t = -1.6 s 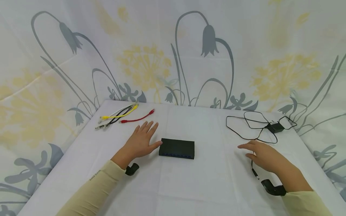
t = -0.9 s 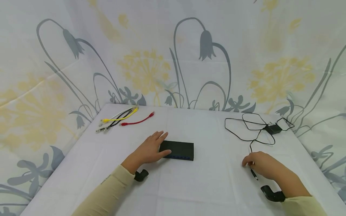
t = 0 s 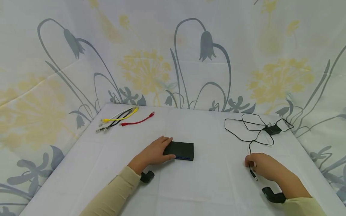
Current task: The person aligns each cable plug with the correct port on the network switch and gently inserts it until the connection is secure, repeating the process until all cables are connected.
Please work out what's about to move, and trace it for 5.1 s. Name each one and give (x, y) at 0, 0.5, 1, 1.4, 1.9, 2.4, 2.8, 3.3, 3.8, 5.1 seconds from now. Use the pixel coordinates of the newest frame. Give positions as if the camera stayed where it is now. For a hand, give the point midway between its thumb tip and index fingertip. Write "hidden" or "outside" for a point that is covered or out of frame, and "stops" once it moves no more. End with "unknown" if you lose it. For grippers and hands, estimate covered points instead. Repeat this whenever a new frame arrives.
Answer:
right hand: (250, 168) (248, 169) (244, 169) (238, 165) (227, 152) (220, 150) (219, 150) (214, 151) (211, 153) (205, 154)

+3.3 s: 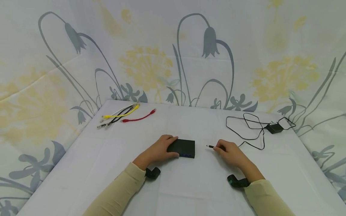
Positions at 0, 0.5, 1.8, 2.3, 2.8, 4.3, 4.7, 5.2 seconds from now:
right hand: (216, 149) (212, 151) (206, 152) (204, 151) (203, 152) stops

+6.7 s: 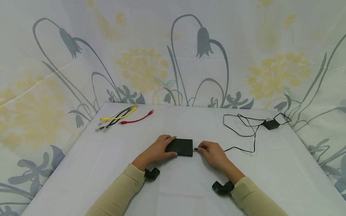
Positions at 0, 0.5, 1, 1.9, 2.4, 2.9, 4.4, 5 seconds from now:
black network switch: (176, 147) (177, 147) (177, 147) (176, 147) (176, 147) (177, 147) (184, 142) (189, 141)
black power adapter with cord: (254, 128) (254, 128) (254, 128) (252, 129) (251, 129) (252, 129) (250, 135) (250, 135)
left hand: (178, 145) (178, 145) (178, 144) (179, 145) (178, 144) (178, 144) (181, 136) (187, 131)
right hand: (199, 149) (199, 149) (198, 149) (197, 149) (197, 148) (198, 150) (192, 150) (188, 150)

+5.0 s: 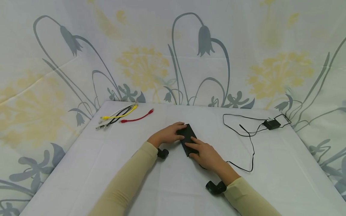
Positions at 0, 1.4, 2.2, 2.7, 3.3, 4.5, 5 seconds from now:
black network switch: (189, 140) (200, 131) stops
left hand: (187, 131) (196, 128) (197, 132) unknown
right hand: (188, 149) (199, 138) (197, 134) stops

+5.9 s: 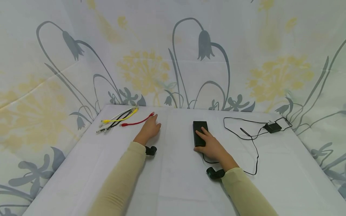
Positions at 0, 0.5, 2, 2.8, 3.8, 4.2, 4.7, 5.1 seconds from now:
red ethernet cable: (138, 122) (138, 123) (139, 125) (142, 127) (149, 130) (153, 132) (156, 134) (158, 135)
left hand: (160, 119) (154, 117) (152, 125) (155, 125) (164, 128) (168, 131) (171, 134) (172, 135)

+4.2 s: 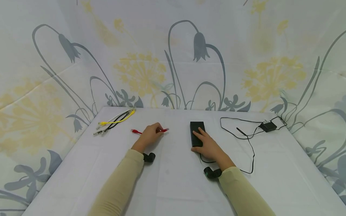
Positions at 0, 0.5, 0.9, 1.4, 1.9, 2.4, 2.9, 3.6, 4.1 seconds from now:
red ethernet cable: (150, 133) (153, 134) (155, 136) (158, 137) (161, 138) (165, 139) (167, 140) (169, 141) (170, 141)
left hand: (165, 132) (168, 135) (170, 136) (173, 139) (176, 140) (180, 142) (182, 143) (185, 144) (186, 144)

